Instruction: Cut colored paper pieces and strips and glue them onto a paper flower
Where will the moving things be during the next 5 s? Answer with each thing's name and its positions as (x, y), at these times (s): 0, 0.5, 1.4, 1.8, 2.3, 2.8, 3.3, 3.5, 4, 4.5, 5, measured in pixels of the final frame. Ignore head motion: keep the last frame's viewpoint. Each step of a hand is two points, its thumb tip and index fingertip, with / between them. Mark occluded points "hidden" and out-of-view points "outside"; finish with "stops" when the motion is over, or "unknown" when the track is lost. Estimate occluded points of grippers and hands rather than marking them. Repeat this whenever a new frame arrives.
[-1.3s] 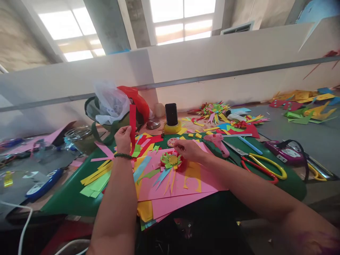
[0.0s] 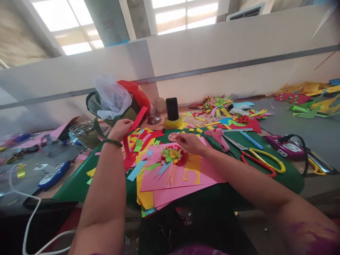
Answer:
long red paper strips: (129, 133) (121, 157) stops
wide red paper with round notch: hidden hidden hidden (138, 122) (169, 129) (177, 133) (178, 132) (182, 128) (186, 131) (167, 125) (170, 131)
narrow yellow paper strip: hidden hidden hidden hidden hidden (163, 133) (168, 132) (144, 118) (135, 135) (128, 151) (128, 151)
left hand: (135, 123)/(134, 125) (131, 132)/(129, 131) (134, 128)/(132, 128) (129, 115)/(129, 115) (168, 112)/(164, 117) (169, 131)/(168, 130) (172, 140)/(170, 142) (152, 123)/(151, 129) (160, 141)/(160, 141) (173, 131)/(172, 136) (173, 132)/(174, 135)
right hand: (176, 140)/(175, 142) (177, 142)/(175, 144) (177, 146)/(174, 147) (176, 143)/(174, 144) (177, 131)/(180, 117) (176, 137)/(173, 134) (177, 135)/(177, 132) (180, 128)/(180, 126) (183, 123)/(182, 123) (183, 129)/(179, 120) (174, 137)/(177, 139)

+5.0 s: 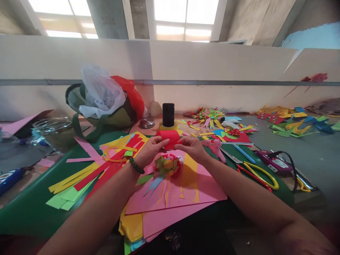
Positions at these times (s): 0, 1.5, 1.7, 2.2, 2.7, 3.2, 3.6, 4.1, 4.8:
wide red paper with round notch: (168, 139) (173, 139) (173, 139) (173, 139) (173, 139) (172, 139) (171, 139) (169, 138) (172, 169)
left hand: (173, 140)/(172, 143) (177, 146)/(174, 144) (177, 146)/(174, 144) (177, 145)/(173, 144) (178, 147)/(175, 145) (178, 147)/(175, 147) (178, 147)/(174, 145) (177, 147)/(173, 148) (181, 172)/(182, 163)
right hand: (173, 146)/(174, 148) (175, 142)/(180, 133) (175, 142)/(179, 133) (175, 142)/(179, 134) (174, 142)/(178, 134) (174, 142)/(178, 134) (173, 144)/(177, 135) (174, 145)/(175, 130) (182, 174)/(163, 159)

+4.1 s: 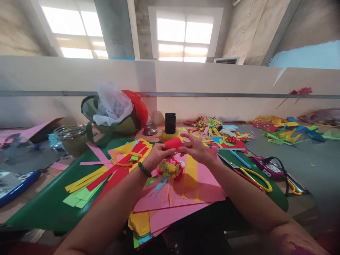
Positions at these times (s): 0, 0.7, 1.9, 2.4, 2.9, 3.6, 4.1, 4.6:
scissors with red and yellow handles: (238, 169) hidden (285, 184) hidden hidden (216, 204) (213, 204) (213, 204)
wide red paper with round notch: (173, 144) (176, 170) (174, 154) (177, 159) (177, 160) (181, 169) (180, 169) (180, 173)
left hand: (180, 151)/(176, 153) (184, 171)/(185, 165) (179, 149)/(178, 150) (185, 157)/(180, 158) (185, 158)/(181, 160) (191, 168)/(185, 170) (189, 169)/(185, 171) (191, 175)/(189, 175)
right hand: (177, 149)/(178, 137) (185, 174)/(168, 162) (277, 193)/(270, 174) unknown

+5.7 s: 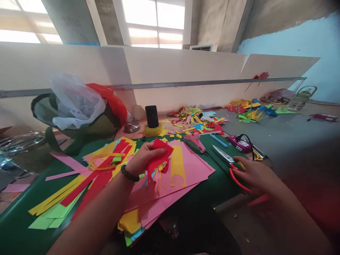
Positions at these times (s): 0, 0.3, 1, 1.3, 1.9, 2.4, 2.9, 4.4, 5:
scissors with red and yellow handles: (233, 162) (222, 150) stops
wide red paper with round notch: (159, 154) (147, 143) (145, 143) (134, 150) (141, 151) stops
small folded red paper strip: hidden hidden (160, 126) (161, 129) (151, 139) (152, 140) (153, 139) (152, 141) (152, 142)
left hand: (168, 150)/(166, 150) (156, 136)/(153, 137) (148, 131)/(149, 134) (135, 132)/(131, 132) (153, 136)/(152, 141) (158, 139)/(154, 145) (159, 139)/(158, 141) (163, 142)/(160, 143) (163, 143)/(160, 145)
right hand: (232, 166)/(233, 160) (224, 154)/(224, 151) (160, 132)/(163, 131) (161, 134)/(164, 135) (158, 143)/(155, 139) (156, 149)/(155, 147) (158, 140)/(161, 140) (158, 141)/(161, 135) (158, 141)/(162, 135)

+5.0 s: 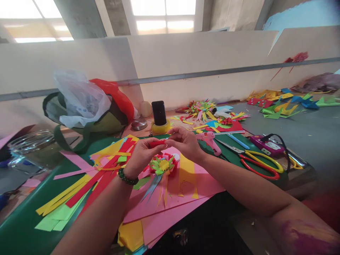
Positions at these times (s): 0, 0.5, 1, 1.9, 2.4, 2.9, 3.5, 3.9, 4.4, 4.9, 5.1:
scissors with red and yellow handles: (244, 154) (244, 154) (244, 154) (245, 155) (245, 155) (258, 200) (235, 206) (226, 209) stops
small folded red paper strip: (157, 144) (158, 145) (159, 144) (160, 133) (167, 139) (183, 155) (185, 155) (190, 160) stops
left hand: (170, 146)/(166, 146) (169, 147)/(166, 151) (169, 147)/(168, 151) (166, 139)/(160, 144) (170, 144)/(167, 147) (187, 160)/(179, 163) (189, 161)/(181, 165) (194, 168)/(185, 171) stops
right hand: (163, 143)/(169, 135) (163, 145)/(166, 137) (165, 149)/(167, 139) (213, 155)/(212, 158) (258, 168)/(251, 153) (255, 227)/(232, 186) (235, 239)/(218, 198) (232, 245)/(212, 208) (240, 249)/(214, 214) outside/(213, 211) (254, 254)/(215, 213)

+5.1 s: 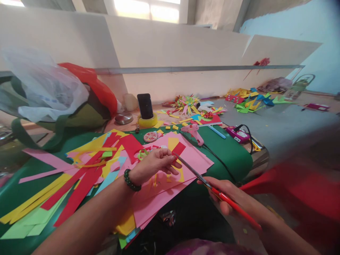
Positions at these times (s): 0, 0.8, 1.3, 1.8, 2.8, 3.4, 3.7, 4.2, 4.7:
scissors with red and yellow handles: (208, 186) (208, 186) (208, 186) (207, 186) (202, 179) (198, 180) (199, 180) (198, 181) (204, 178)
small folded red paper strip: (178, 149) (178, 152) (177, 153) (177, 154) (168, 151) (169, 149) (169, 149) (169, 150) (169, 146)
left hand: (181, 156)/(173, 161) (182, 159)/(174, 164) (182, 160)/(173, 164) (181, 161)/(175, 165) (175, 151)/(169, 152) (177, 152)/(169, 153) (178, 152)/(170, 154) (178, 152)/(170, 153) (172, 149)/(166, 147)
right hand: (226, 211)/(199, 192) (222, 214)/(202, 195) (218, 214)/(202, 194) (215, 210)/(198, 191) (217, 205)/(194, 182) (208, 204)/(192, 190) (209, 204)/(192, 189) (208, 203)/(191, 186) (217, 207)/(193, 184)

